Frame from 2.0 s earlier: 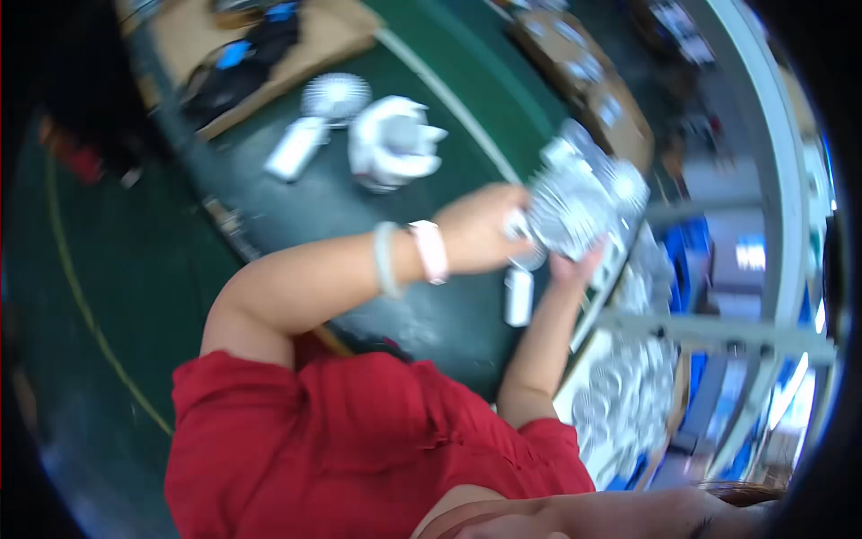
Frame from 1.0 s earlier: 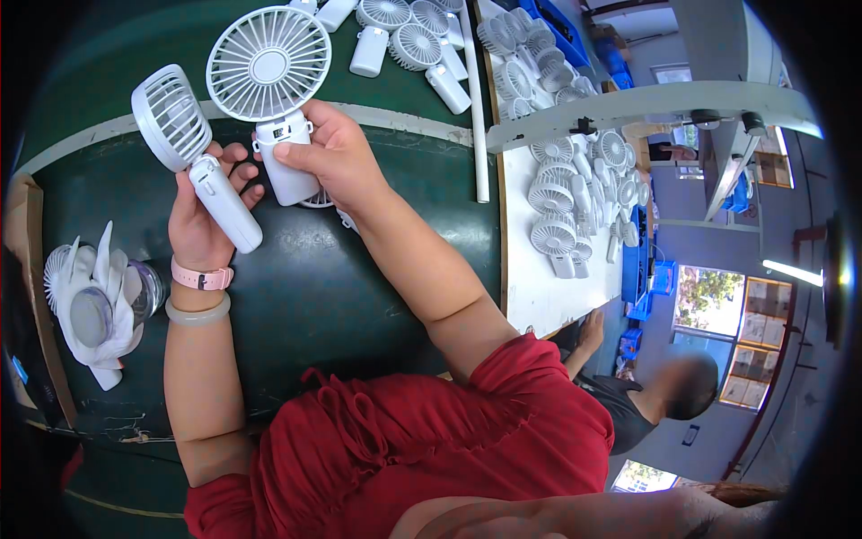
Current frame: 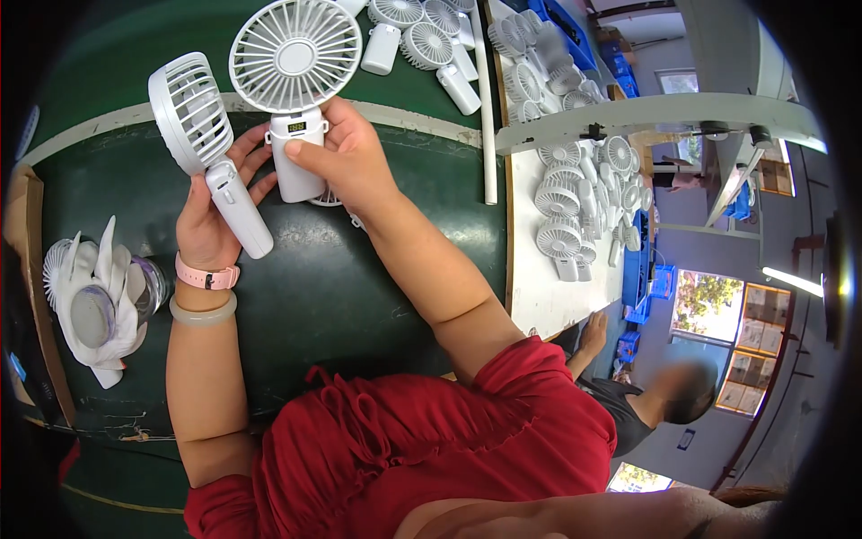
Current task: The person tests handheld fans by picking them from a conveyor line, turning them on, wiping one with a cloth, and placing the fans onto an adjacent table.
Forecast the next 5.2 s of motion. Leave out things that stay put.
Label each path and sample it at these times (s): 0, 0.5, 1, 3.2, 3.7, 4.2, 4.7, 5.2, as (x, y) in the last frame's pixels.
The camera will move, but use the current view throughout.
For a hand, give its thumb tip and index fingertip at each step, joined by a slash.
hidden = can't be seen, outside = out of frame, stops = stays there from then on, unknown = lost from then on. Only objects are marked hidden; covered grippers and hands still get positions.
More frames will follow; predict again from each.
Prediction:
white handheld fan: (207, 150) (184, 144) (183, 140) hidden hidden hidden hidden (293, 220)
white handheld fan: (296, 92) (224, 126) (220, 122) hidden hidden hidden hidden hidden
white handheld fan: hidden outside (286, 9) hidden hidden (396, 262) (379, 259) (514, 285)
white handheld fan: hidden outside outside (478, 203) stops
left hand: (183, 170)/(239, 131) (172, 150)/(209, 137) (169, 150)/(212, 128) unknown
right hand: (285, 150)/(289, 104) (313, 40)/(337, 15) (281, 57)/(310, 28) unknown

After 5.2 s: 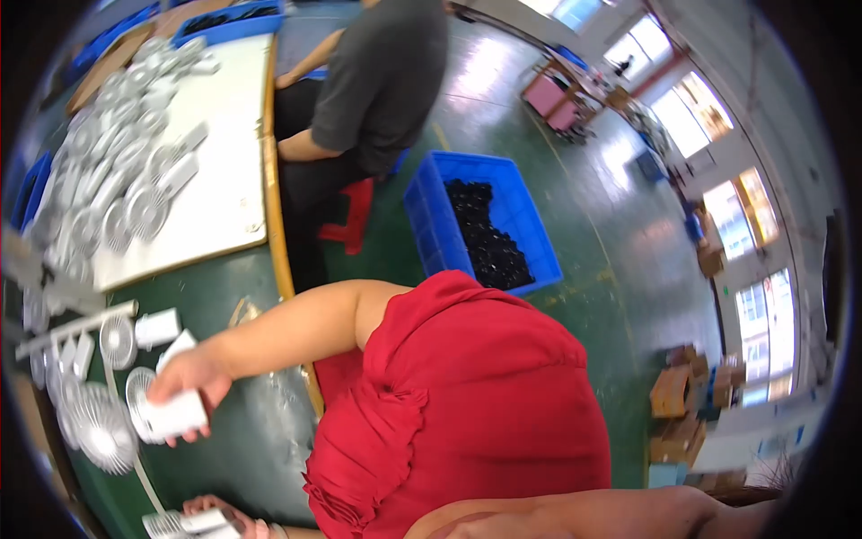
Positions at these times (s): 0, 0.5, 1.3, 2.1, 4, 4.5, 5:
white handheld fan: (182, 527) outside (180, 514) (158, 485) hidden hidden (163, 230)
white handheld fan: hidden (171, 536) (143, 484) (120, 450) hidden hidden (154, 209)
white handheld fan: (132, 423) (91, 477) (100, 403) (109, 400) hidden hidden (153, 184)
left hand: (199, 538)/(183, 517) outside/(179, 516) (188, 522)/(163, 474) (161, 487)/(134, 439) unknown
right hand: (154, 403)/(155, 431) (104, 425)/(108, 473) (137, 406)/(118, 396) (151, 404)/(130, 390) unknown

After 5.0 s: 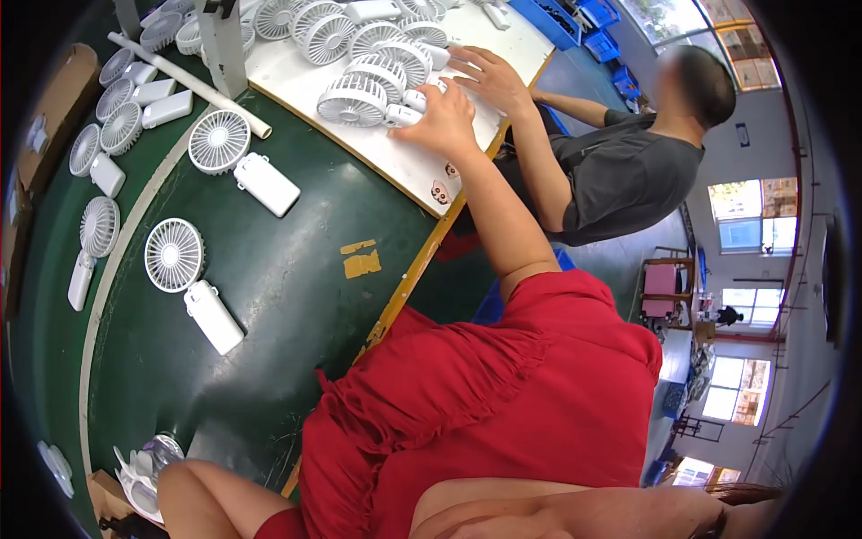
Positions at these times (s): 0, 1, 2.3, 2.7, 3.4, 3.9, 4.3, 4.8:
white handheld fan: (387, 85) (305, 104) hidden hidden hidden hidden hidden hidden
white handheld fan: (411, 66) (292, 70) hidden hidden hidden hidden hidden hidden
white handheld fan: (189, 280) (172, 279) (101, 345) (99, 351) (106, 347) stops
white handheld fan: (240, 159) (209, 176) (173, 208) stops
white handheld fan: (93, 245) (93, 245) (135, 250) (107, 280) (112, 288) (114, 276) (123, 264) (125, 268)
left hand: outside (176, 337)/(154, 325) (115, 392)/(106, 357) (115, 393)/(107, 359) (119, 390)/(111, 356) stops
right hand: (396, 130)/(420, 88) (220, 229)/(202, 215) (170, 272)/(140, 240) (131, 332)/(110, 299) (128, 315)/(104, 314) (119, 277)/(106, 306) (121, 288)/(119, 285) (130, 308)/(118, 289)

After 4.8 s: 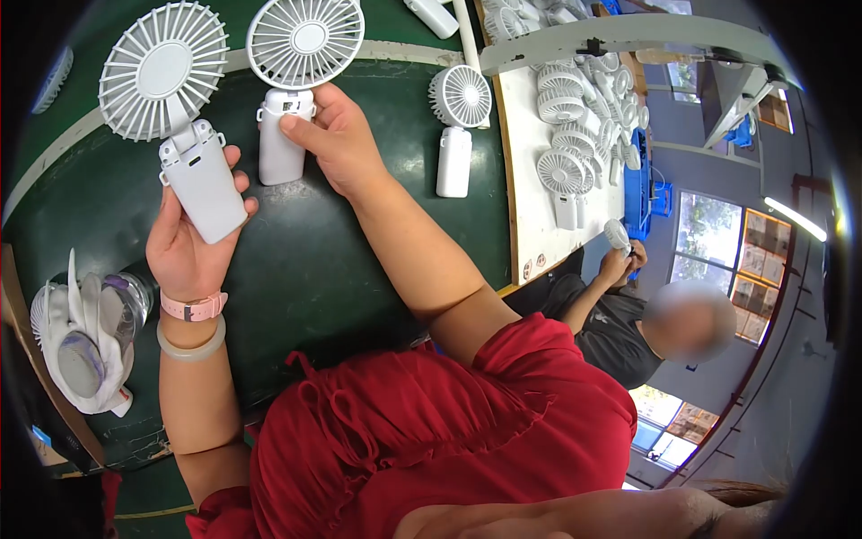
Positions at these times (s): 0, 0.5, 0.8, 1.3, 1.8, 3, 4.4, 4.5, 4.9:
white handheld fan: (179, 116) (188, 113) (188, 113) (188, 114) (194, 145) (190, 144) (189, 141) (187, 142) (174, 135)
white handheld fan: (298, 78) (297, 81) (297, 80) (286, 82) (286, 28) (295, 57) (293, 66) (294, 68) (299, 68)
right hand: (283, 122)/(283, 88) (285, 127)/(281, 97) (283, 128)/(280, 95) (278, 127)/(272, 101) (274, 74)/(266, 50) (306, 132)/(288, 82) (297, 137)/(276, 84) (302, 134)/(276, 82) (350, 74)/(274, 93)

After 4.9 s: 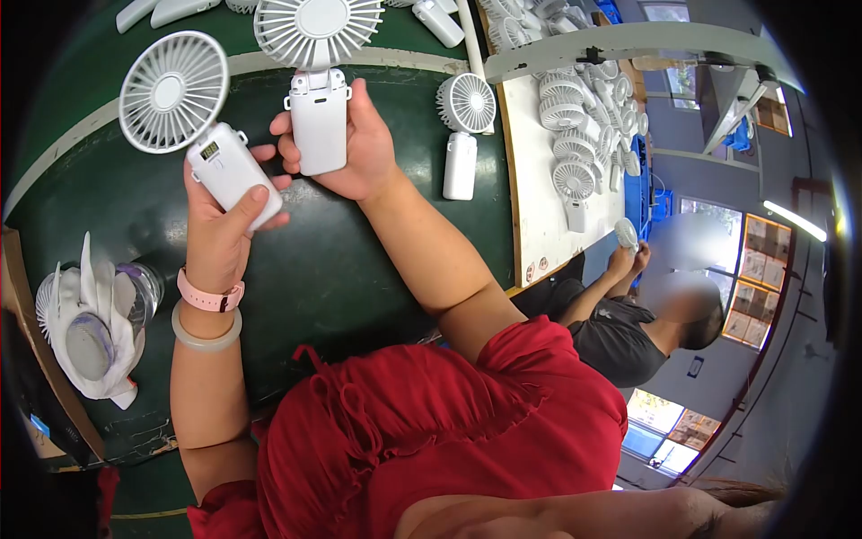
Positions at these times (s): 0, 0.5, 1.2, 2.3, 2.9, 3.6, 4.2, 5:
white handheld fan: (197, 127) (209, 134) (209, 135) (217, 124) hidden hidden hidden hidden
white handheld fan: (318, 70) (306, 78) (296, 87) (224, 104) (182, 123) (208, 103) (204, 122) (208, 114)
white handheld fan: (205, 5) (205, 5) (205, 5) (205, 5) (205, 5) (255, 70) (257, 65) (297, 58)
left hand: (260, 179)/(232, 136) (242, 198)/(250, 175) (236, 218)/(249, 157) (221, 178)/(233, 140) (217, 169)/(201, 131) (259, 179)/(212, 130) (232, 178)/(214, 131) (226, 181)/(221, 140)
right hand: (366, 77)/(295, 93) (299, 124)/(297, 95) (289, 142)/(289, 99) (248, 226)/(254, 140) outside (322, 108)/(287, 92) (324, 94)/(300, 77) (343, 81)/(286, 84)

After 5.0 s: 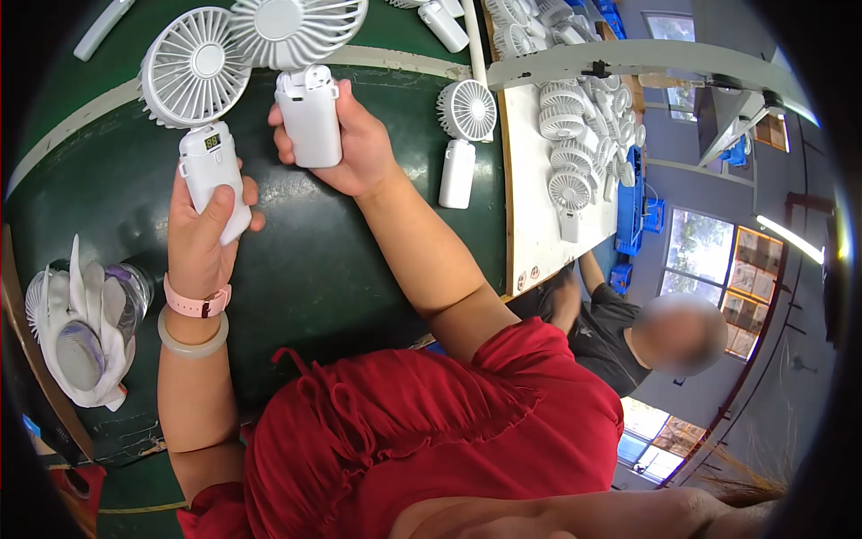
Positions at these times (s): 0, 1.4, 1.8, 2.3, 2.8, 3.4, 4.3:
white handheld fan: (463, 137) (463, 137) (438, 105) (325, 60) (302, 74) (304, 78) (307, 37)
white handheld fan: (203, 113) (151, 181) (160, 171) (150, 158) (159, 155) (161, 156) (197, 133)
white handheld fan: (302, 65) (225, 167) (234, 165) (216, 105) (238, 99) (238, 102) hidden
left hand: (220, 185)/(216, 141) (224, 275)/(237, 148) (231, 276)/(245, 146) (204, 252)/(218, 142) (211, 246)/(226, 140) (207, 240)/(222, 135) (273, 232)/(233, 136)
right hand: (345, 85)/(285, 84) (391, 157)/(422, 115) (443, 139)/(435, 116) (357, 85)/(302, 63) (311, 100)/(286, 82) (287, 120)/(288, 83) (273, 145)/(268, 92)

